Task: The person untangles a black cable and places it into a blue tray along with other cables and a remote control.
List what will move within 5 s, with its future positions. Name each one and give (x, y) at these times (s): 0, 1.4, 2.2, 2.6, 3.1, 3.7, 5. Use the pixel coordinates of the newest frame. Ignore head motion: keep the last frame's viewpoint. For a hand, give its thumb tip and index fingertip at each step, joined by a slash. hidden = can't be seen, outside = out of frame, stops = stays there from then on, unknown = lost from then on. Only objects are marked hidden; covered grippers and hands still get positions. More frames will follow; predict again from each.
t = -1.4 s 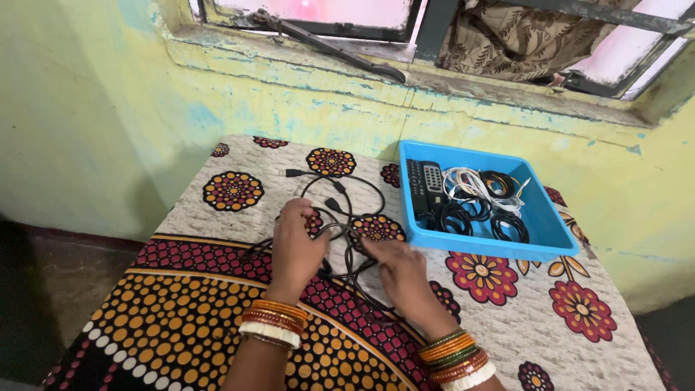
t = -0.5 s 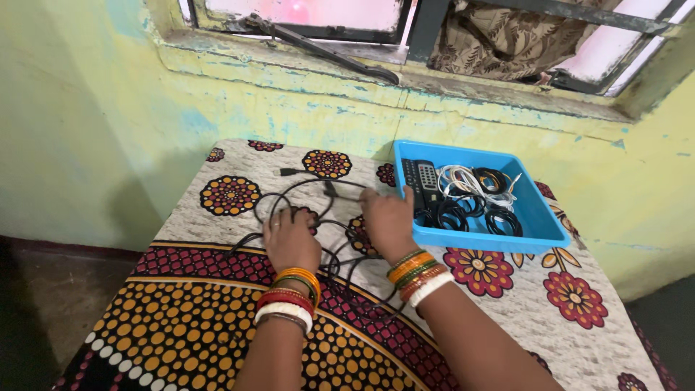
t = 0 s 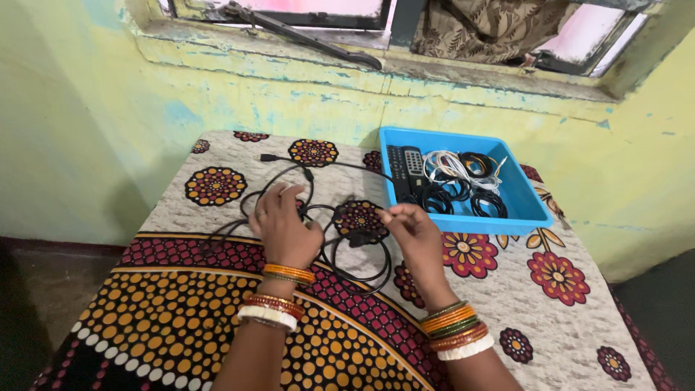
long black cable: (326, 223) (317, 166) (316, 183) (321, 182) (318, 184) stops
left hand: (310, 223)/(300, 192) (335, 203)/(326, 179) (338, 210)/(339, 201) (371, 228)/(379, 215) (355, 209)/(367, 216) (350, 208)/(360, 219) (364, 215)/(348, 233)
right hand: (386, 219)/(388, 214) (413, 217)/(411, 211) (431, 212)/(418, 208) (400, 227)/(394, 227) (387, 232)/(387, 231) (379, 232)/(360, 231) (368, 244)/(381, 221)

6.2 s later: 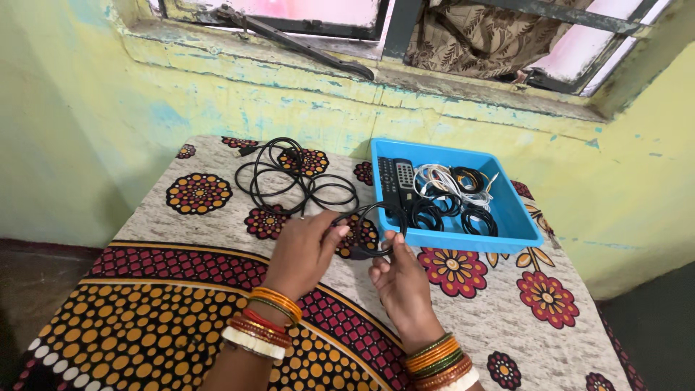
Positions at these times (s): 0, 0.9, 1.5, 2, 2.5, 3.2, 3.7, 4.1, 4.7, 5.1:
long black cable: (311, 195) (311, 195) (309, 197) (310, 198) (329, 210) (325, 201) (307, 207) (300, 209) (299, 203) (313, 208)
left hand: (345, 227)/(340, 218) (350, 224)/(354, 240) (358, 250)/(356, 245) (360, 242)/(357, 248) (333, 224)/(328, 224) (346, 221)/(358, 233) (352, 230)/(356, 212) (344, 225)/(345, 229) (357, 242)/(347, 236) (319, 214)/(318, 207)
right hand: (401, 237)/(386, 236) (367, 253)/(363, 257) (363, 256)/(365, 228) (366, 255)/(364, 235) (435, 228)/(421, 221) (422, 232)/(409, 227) (383, 240)/(369, 238) (374, 247)/(359, 248) (372, 249)/(356, 261) (380, 243)/(362, 249)

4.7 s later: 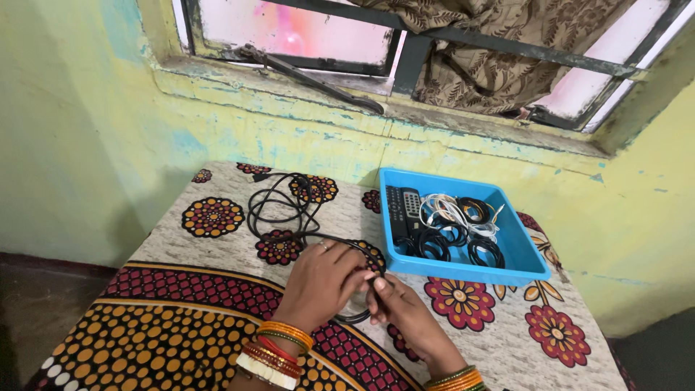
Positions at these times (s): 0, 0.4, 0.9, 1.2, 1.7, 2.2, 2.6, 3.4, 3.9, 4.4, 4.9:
long black cable: (311, 234) (324, 239) (321, 240) (315, 235) (312, 237) (310, 237) (312, 237) (329, 242) (331, 249) (317, 231) (323, 234)
left hand: (367, 273)/(356, 267) (330, 245)/(329, 238) (358, 259)/(364, 254) (345, 249)/(360, 262) (343, 249)/(346, 268) (346, 255)/(348, 272) (342, 257)/(351, 273) (361, 274)/(366, 241) (370, 263)/(393, 262) (342, 251)/(339, 261) (361, 261)/(366, 249)
right hand: (380, 281)/(364, 292) (389, 275)/(370, 280) (418, 263)/(395, 259) (405, 268)/(382, 263) (394, 271)/(373, 276) (387, 277)/(366, 284) (390, 275)/(371, 277) (431, 262)/(415, 268) (432, 263)/(413, 269) (383, 277)/(383, 256) (373, 286)/(374, 277)

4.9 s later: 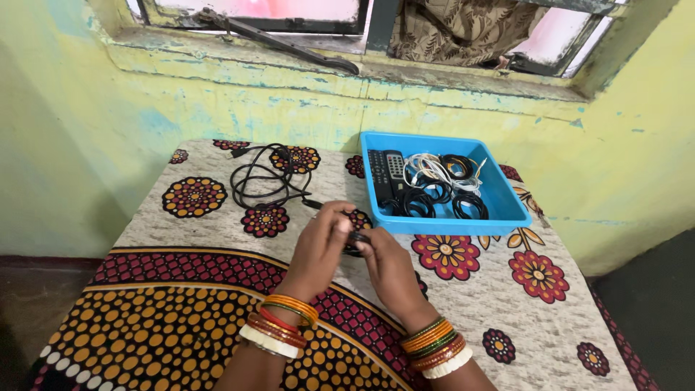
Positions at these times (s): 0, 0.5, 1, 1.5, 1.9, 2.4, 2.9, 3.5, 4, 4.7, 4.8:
long black cable: (305, 199) (327, 188) (324, 188) (321, 193) (302, 197) (320, 208) (338, 212) (309, 204) (307, 213) (306, 202) (326, 204)
left hand: (344, 221)/(350, 210) (355, 234)/(340, 215) (341, 216)/(339, 209) (344, 221)/(345, 224) (358, 237)/(357, 228) (353, 235)/(343, 236) (351, 237)/(349, 224) (379, 238)/(367, 230) (347, 225)/(337, 247) (332, 220)/(331, 209) (336, 225)/(327, 199)
right hand: (359, 245)/(360, 236) (410, 222)/(395, 229) (411, 219)/(397, 225) (370, 234)/(362, 228) (365, 242)/(365, 210) (418, 218)/(406, 215) (426, 223)/(414, 222) (387, 237)/(370, 233) (367, 238)/(375, 214) (377, 226)/(369, 246) (405, 216)/(392, 236)

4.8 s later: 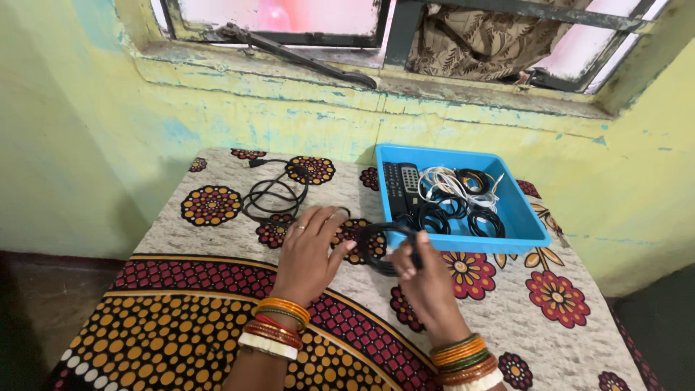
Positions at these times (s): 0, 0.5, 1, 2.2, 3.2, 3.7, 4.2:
long black cable: (342, 219) (375, 210) (366, 221) (339, 232) (360, 231) (354, 231) (327, 235)
left hand: (351, 240)/(343, 215) (320, 229)/(322, 223) (335, 234)/(341, 223) (365, 254)/(369, 221) (330, 228)/(331, 220) (279, 235)/(281, 226) (381, 257)/(385, 243)
right hand: (422, 234)/(407, 253) (505, 236)/(479, 239) (423, 233)/(411, 248) (379, 253)/(382, 244) (445, 232)/(438, 241) (445, 232)/(437, 239) (389, 249)/(392, 242)

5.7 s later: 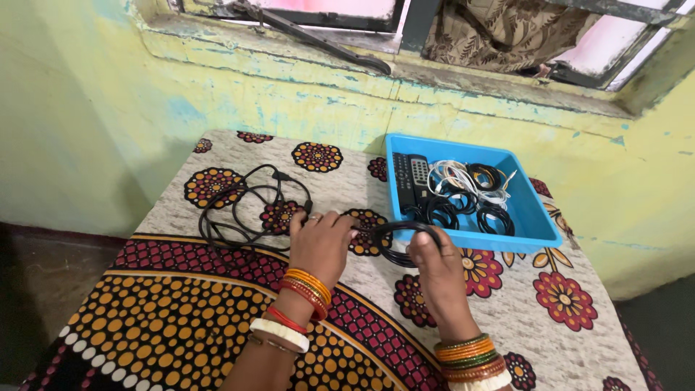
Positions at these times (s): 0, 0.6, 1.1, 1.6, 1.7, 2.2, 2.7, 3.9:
long black cable: (326, 226) (332, 235) (328, 239) (319, 242) (316, 243) (302, 238) (348, 228) (323, 224)
left hand: (352, 230)/(353, 221) (376, 239)/(383, 243) (385, 236)/(396, 246) (369, 227)/(374, 245) (370, 228)/(369, 250) (374, 236)/(365, 250) (369, 235)/(364, 232) (384, 248)/(374, 242)
right hand: (422, 232)/(415, 243) (446, 233)/(426, 245) (423, 237)/(402, 253) (397, 241)/(388, 237) (386, 246)/(379, 247) (391, 247)/(379, 267) (463, 229)/(442, 234) (375, 257)/(377, 230)

